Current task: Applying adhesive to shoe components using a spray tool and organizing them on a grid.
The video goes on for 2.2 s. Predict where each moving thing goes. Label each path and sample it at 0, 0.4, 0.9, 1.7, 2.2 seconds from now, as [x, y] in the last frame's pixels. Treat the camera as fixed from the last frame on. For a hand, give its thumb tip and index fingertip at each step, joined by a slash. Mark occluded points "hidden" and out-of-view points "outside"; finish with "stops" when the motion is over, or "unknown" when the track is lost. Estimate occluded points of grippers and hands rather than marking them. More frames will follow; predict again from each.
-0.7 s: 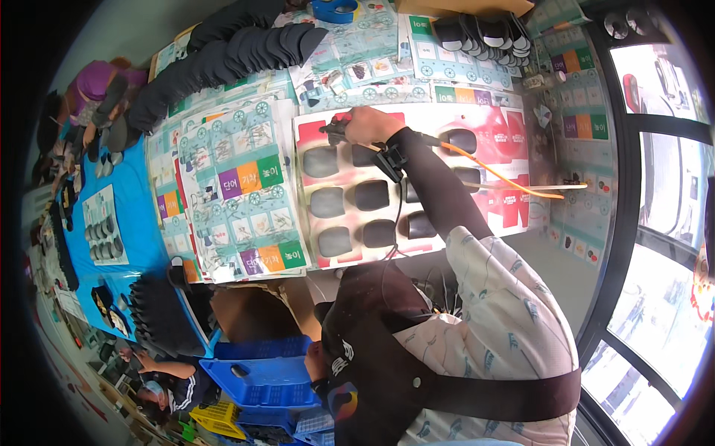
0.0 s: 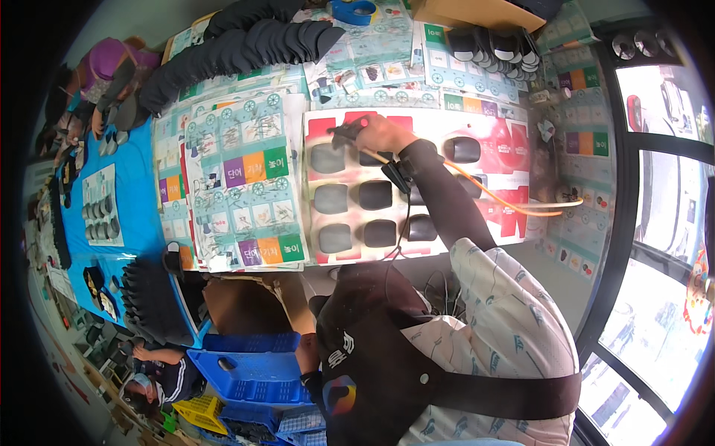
black spray gun with orange hose: [347, 133] [391, 149] [411, 159] [397, 173] [403, 171]
left hand: [312, 336]/[312, 337] [313, 332]/[313, 333] [313, 330]/[312, 330] [323, 349]/[326, 349] [333, 344]/[333, 343]
right hand: [361, 143]/[359, 134] [403, 152]/[401, 151] [415, 161]/[412, 160] [405, 178]/[397, 172] [414, 177]/[402, 170]

